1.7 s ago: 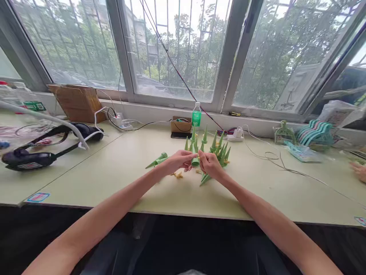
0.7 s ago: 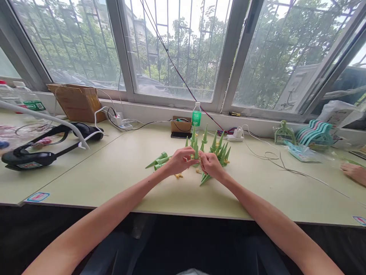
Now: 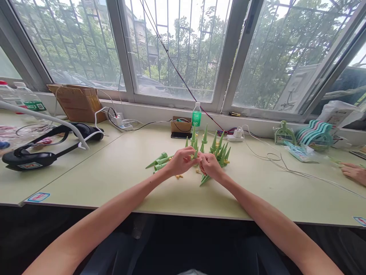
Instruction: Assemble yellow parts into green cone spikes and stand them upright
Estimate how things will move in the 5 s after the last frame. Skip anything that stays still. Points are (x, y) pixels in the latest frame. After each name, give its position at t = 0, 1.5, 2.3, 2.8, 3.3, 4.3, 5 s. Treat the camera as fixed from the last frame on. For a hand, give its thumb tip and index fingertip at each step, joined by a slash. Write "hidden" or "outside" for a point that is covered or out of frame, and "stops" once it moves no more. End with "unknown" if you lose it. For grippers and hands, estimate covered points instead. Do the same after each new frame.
green cone spike: (196, 152) (197, 162) (196, 160) (196, 157) (195, 157) (197, 160) (195, 152)
left hand: (201, 159)/(197, 162) (199, 155)/(197, 154) (200, 162)/(199, 154) (198, 163)/(198, 154) (201, 163)/(198, 151) (197, 152)/(191, 168) (198, 158)/(190, 163)
right hand: (198, 152)/(204, 168) (200, 152)/(203, 164) (200, 151)/(205, 166) (199, 152)/(205, 167) (199, 151)/(204, 165) (200, 152)/(203, 163) (200, 152)/(203, 161)

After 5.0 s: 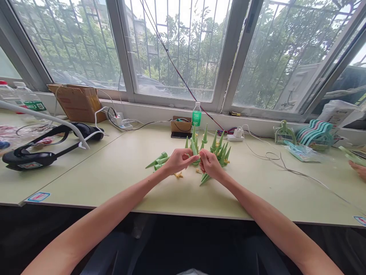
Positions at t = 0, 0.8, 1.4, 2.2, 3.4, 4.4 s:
left hand: (199, 157)/(190, 162) (200, 162)/(196, 160) (196, 162)/(202, 156) (199, 160)/(197, 163) stops
right hand: (200, 152)/(203, 161) (200, 151)/(204, 164) stops

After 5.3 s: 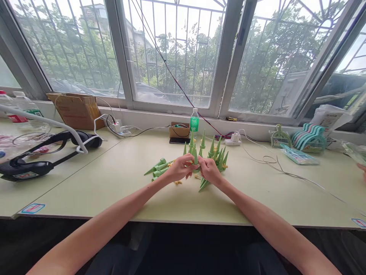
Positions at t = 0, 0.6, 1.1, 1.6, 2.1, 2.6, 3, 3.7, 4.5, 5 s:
green cone spike: (196, 159) (196, 170) (195, 169) stops
left hand: (200, 166)/(196, 168) (198, 163)/(195, 170) (197, 161)/(197, 167) (197, 163)/(196, 164) (198, 163)/(196, 165) (196, 160)/(195, 167) stops
right hand: (198, 156)/(204, 171) (197, 158)/(203, 172) (195, 160)/(204, 170) (192, 164)/(202, 172) (191, 165)/(203, 172) (189, 167)/(200, 175) stops

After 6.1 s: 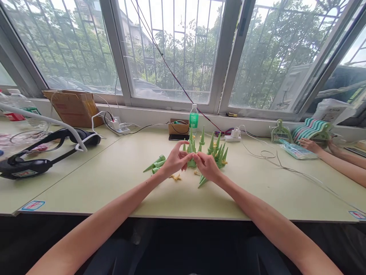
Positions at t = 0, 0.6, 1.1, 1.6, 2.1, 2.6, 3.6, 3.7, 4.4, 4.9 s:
green cone spike: (192, 160) (192, 162) (189, 166) (187, 173) (185, 178) stops
yellow plastic valve: (194, 160) (194, 159) (194, 164) (192, 170) (190, 175) stops
small yellow cap: (196, 173) (196, 173) (195, 170) (194, 168) (193, 165) (194, 158) (195, 157) (195, 157) (195, 157) (198, 154)
left hand: (195, 155)/(191, 145) (189, 155)/(192, 156) (190, 160)/(192, 162) (187, 166)/(188, 170) (187, 168)/(188, 170) (193, 166)/(192, 168) (196, 161)/(194, 164) (196, 161)/(193, 164) (194, 160)/(192, 165) (194, 163)/(191, 169)
right hand: (194, 155)/(200, 164) (196, 155)/(200, 164) (195, 169)/(199, 172) (197, 171)/(199, 174) (195, 165)/(196, 168) (194, 157)/(195, 160) (195, 155)/(196, 158) (196, 154)/(196, 158) (196, 155)/(197, 160) (198, 152)/(199, 158)

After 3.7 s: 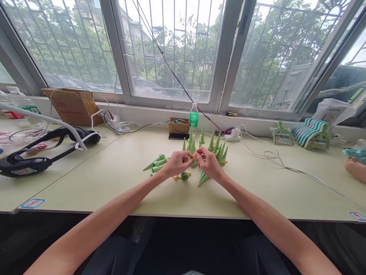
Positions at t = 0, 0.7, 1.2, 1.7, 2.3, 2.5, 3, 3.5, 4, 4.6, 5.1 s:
green cone spike: (185, 176) (185, 176) (185, 176) (185, 176) (185, 176) (184, 178) (184, 176) (185, 170) stops
yellow plastic valve: (189, 174) (189, 174) (189, 174) (189, 174) (189, 174) (189, 175) hidden hidden hidden (191, 159) (191, 160)
left hand: (195, 160)/(193, 163) (194, 159)/(192, 164) (194, 163)/(191, 168) (194, 168)/(190, 173) (193, 168)/(187, 174) (193, 168)/(188, 174) (192, 167)/(188, 172) (192, 159)/(189, 165) (191, 157)/(190, 161) stops

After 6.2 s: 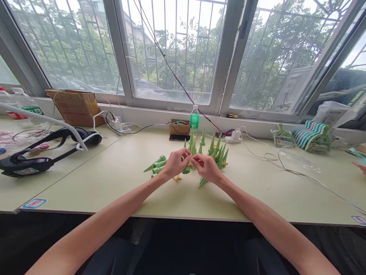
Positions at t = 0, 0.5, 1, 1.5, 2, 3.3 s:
right hand: (192, 161)/(191, 164) (192, 160)/(194, 167) (191, 159)/(200, 168) (190, 163)/(193, 169) (190, 163)/(195, 169) (190, 165)/(190, 165)

